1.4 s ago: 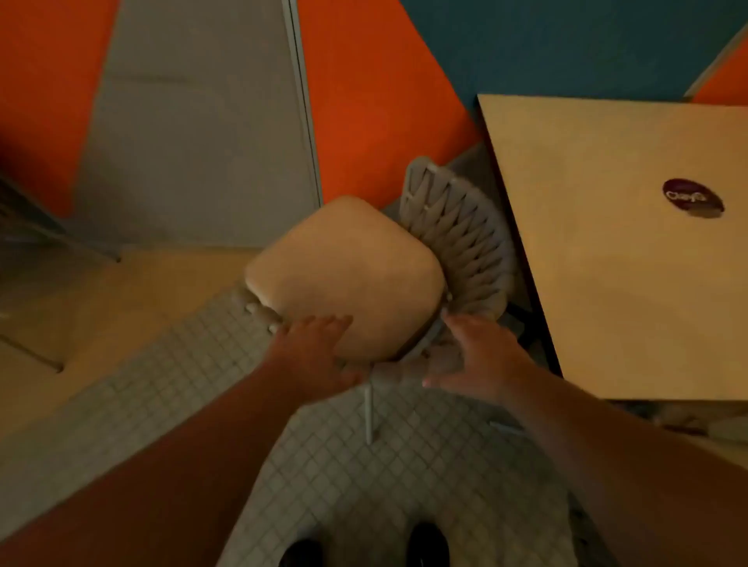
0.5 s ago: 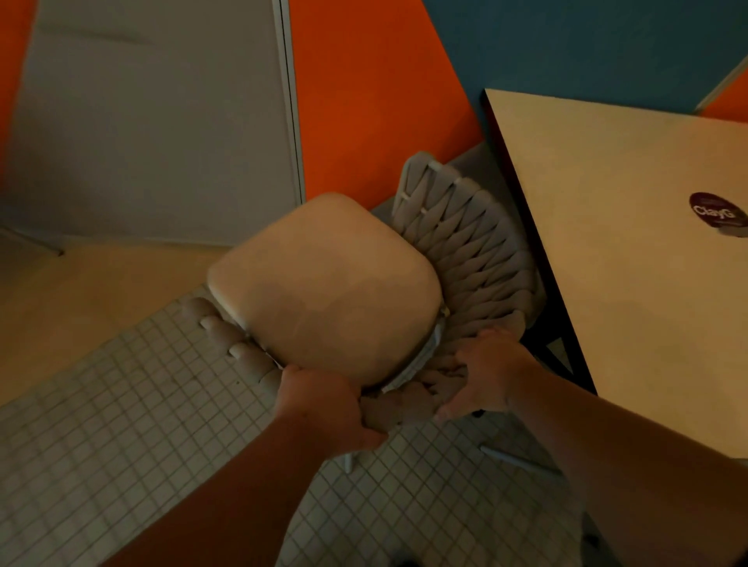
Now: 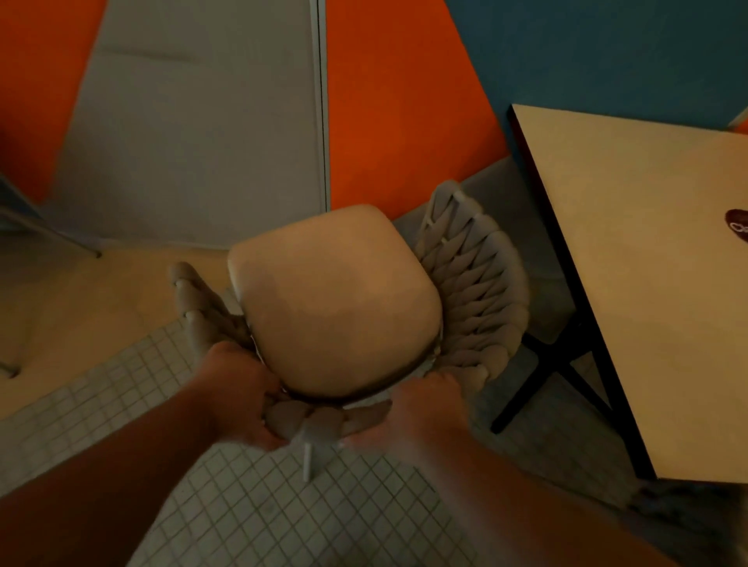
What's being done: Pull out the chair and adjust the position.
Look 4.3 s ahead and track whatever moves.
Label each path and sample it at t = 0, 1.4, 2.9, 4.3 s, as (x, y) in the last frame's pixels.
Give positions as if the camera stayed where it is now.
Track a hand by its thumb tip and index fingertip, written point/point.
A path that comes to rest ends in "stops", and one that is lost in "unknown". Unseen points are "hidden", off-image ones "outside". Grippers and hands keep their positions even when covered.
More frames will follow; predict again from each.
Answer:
woven gray chair with beige cushion: (348, 318) (335, 320) (347, 330) (332, 336)
left hand: (287, 439)/(271, 407) (215, 367)/(200, 355) (217, 279)/(175, 256) (357, 482)/(320, 445)
right hand: (339, 443)/(387, 399) (469, 316)/(492, 303) (431, 408)/(431, 401) (416, 464)/(438, 413)

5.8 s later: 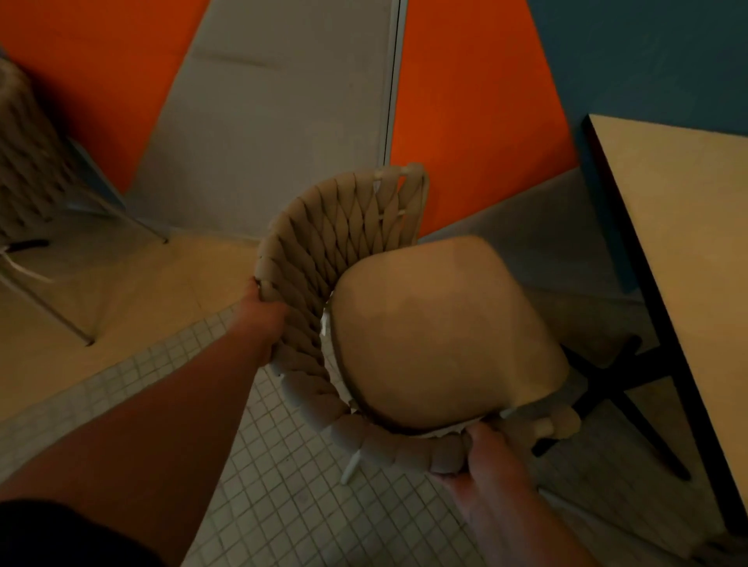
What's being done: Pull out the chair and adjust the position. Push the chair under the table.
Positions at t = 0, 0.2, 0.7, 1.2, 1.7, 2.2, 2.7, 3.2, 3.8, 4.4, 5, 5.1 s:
woven gray chair with beige cushion: (403, 327) (409, 327) (408, 315) (405, 313) (412, 315) (418, 301) (426, 309) stops
left hand: (282, 310)/(258, 275) (285, 289)/(262, 256) (311, 325)/(280, 316) (329, 374)/(292, 348) (320, 363)/(292, 334) (317, 314)/(294, 288) (370, 356)/(327, 284) (392, 431)/(353, 299) outside/(517, 389) unknown
right hand: (467, 429)/(460, 430) (451, 427)/(444, 425) (488, 396)/(497, 414) (456, 450)/(479, 433) (438, 451)/(481, 447) (415, 404)/(451, 413) (435, 408)/(471, 335) (520, 477)/(578, 338) outside unknown

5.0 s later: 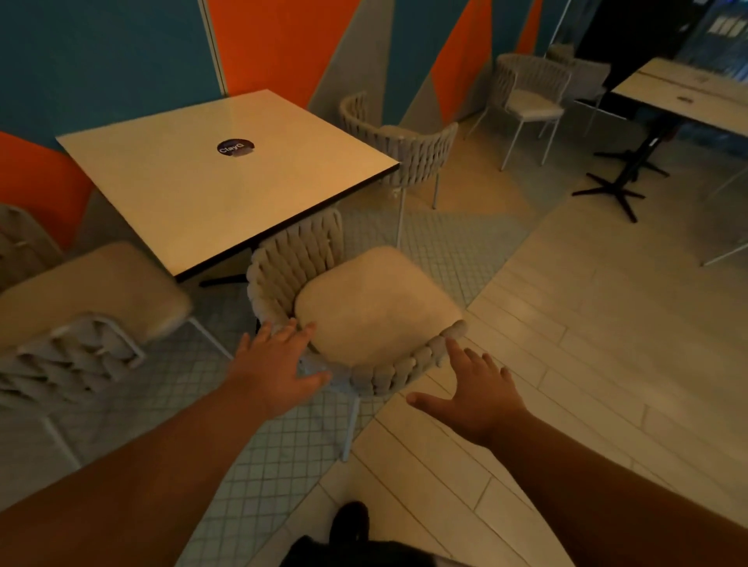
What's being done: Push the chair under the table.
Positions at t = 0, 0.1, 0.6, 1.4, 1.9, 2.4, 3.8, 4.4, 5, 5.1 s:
woven gray chair with beige cushion: (356, 310) (356, 310) (356, 310) (356, 310) (363, 314) (379, 311) (399, 300) (403, 302) (409, 301) (409, 300)
left hand: (330, 369)/(311, 318) (343, 350)/(325, 303) (386, 316)/(359, 280) (412, 363)/(368, 354) (415, 372)/(374, 380) (448, 367)/(402, 376) (346, 330)/(325, 336) (359, 342)/(335, 342) (418, 343)/(398, 358) (424, 341)/(402, 358)
right hand: (411, 395)/(452, 332) (424, 372)/(457, 314) (453, 321)/(458, 279) (424, 353)/(409, 324) (416, 367)/(429, 352) (452, 360)/(453, 344) (447, 328)/(444, 341) (458, 335)/(451, 346) (481, 297)/(478, 301) (483, 294)/(476, 297)

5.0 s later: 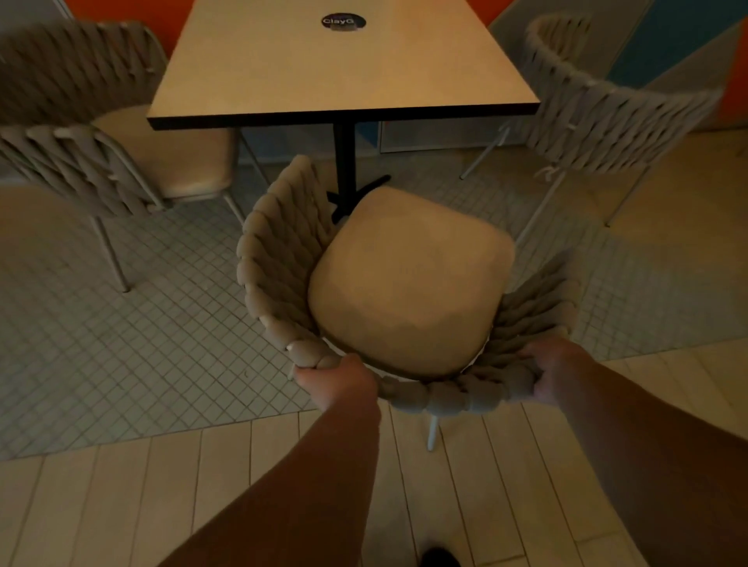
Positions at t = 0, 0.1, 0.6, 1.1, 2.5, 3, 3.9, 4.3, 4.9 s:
woven gray chair with beige cushion: (403, 298) (405, 296) (410, 293) (413, 294) (398, 304) (400, 303) (405, 299) (397, 282) (397, 282)
left hand: (350, 357)/(315, 356) (361, 360)/(322, 361) (337, 314)/(267, 287) (328, 371)/(333, 284) (411, 417)/(361, 372) (279, 298)/(211, 279) (280, 312)/(246, 283) (327, 309)/(269, 263) (492, 397)/(437, 256)
right hand: (516, 361)/(506, 363) (524, 359)/(513, 357) (524, 326)/(585, 326) (422, 387)/(454, 318) (480, 398)/(495, 367) (519, 304)/(581, 278) (552, 302)/(584, 268) (543, 299)/(606, 271) (689, 434)/(699, 294)

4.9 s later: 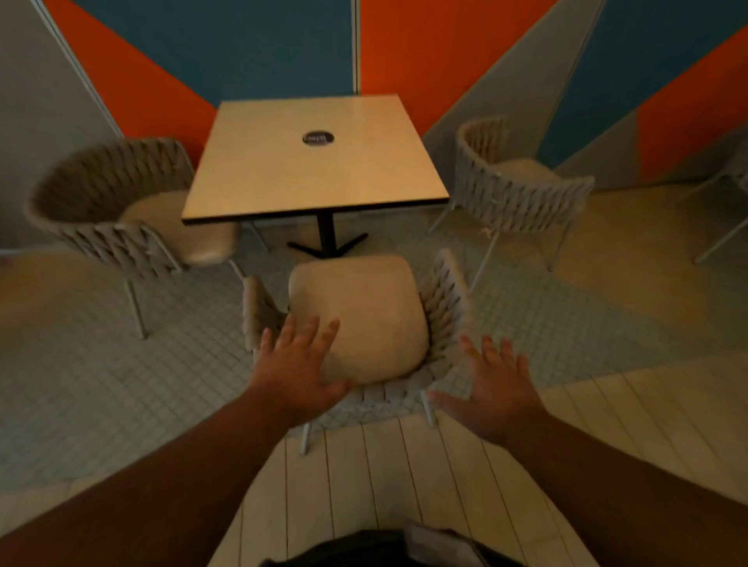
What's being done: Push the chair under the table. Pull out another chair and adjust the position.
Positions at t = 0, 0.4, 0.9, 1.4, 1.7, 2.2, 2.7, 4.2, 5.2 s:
woven gray chair with beige cushion: (517, 187) (517, 187) (517, 187) (517, 187) (517, 187) (517, 187) (517, 187) (527, 169) (541, 170)
left hand: (354, 378)/(335, 314) (358, 364)/(348, 302) (501, 332)/(485, 275) (622, 290)/(594, 240) (637, 234)/(599, 200) (636, 187)/(605, 160) (619, 181)/(583, 163) (538, 188)/(514, 193) (599, 187)/(578, 192)
right hand: (428, 388)/(465, 328) (430, 381)/(478, 325) (602, 355)/(648, 315) (747, 302)/outside (742, 245)/outside (710, 193)/(716, 172) (663, 176)/(651, 160) (556, 186)/(565, 189) (609, 183)/(601, 184)

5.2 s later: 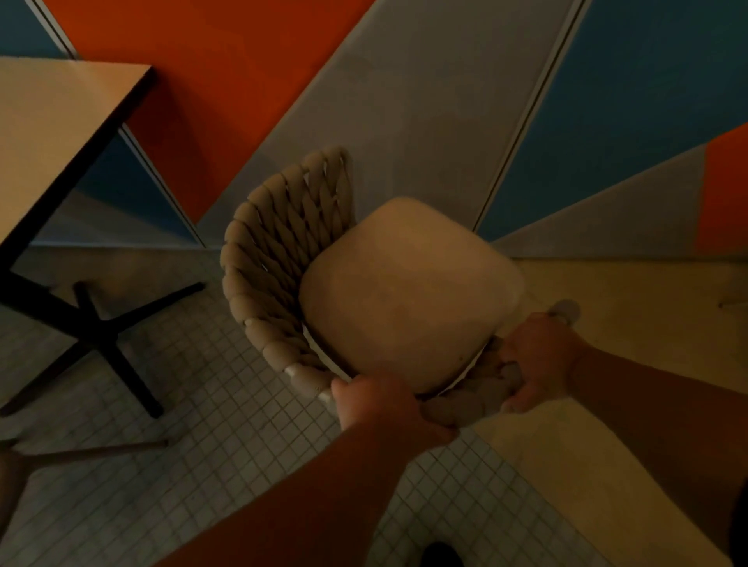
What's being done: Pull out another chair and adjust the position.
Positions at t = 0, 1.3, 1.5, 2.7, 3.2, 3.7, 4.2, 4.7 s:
woven gray chair with beige cushion: (383, 298) (386, 302) (386, 300) (374, 302) (377, 306) (368, 316) (352, 307) (347, 305)
left hand: (458, 434)/(400, 428) (261, 303)/(250, 298) (258, 318)/(236, 311) (291, 338)/(234, 260) (239, 380)/(257, 323) (285, 433)/(291, 369) (369, 444)/(318, 409) (297, 368)/(233, 323)
right hand: (503, 410)/(512, 370) (464, 377)/(496, 390) (482, 367)/(507, 372) (406, 379)/(456, 295) (363, 423)/(413, 407) (430, 433)/(459, 397) (481, 382)/(498, 345) (447, 359)/(477, 259)

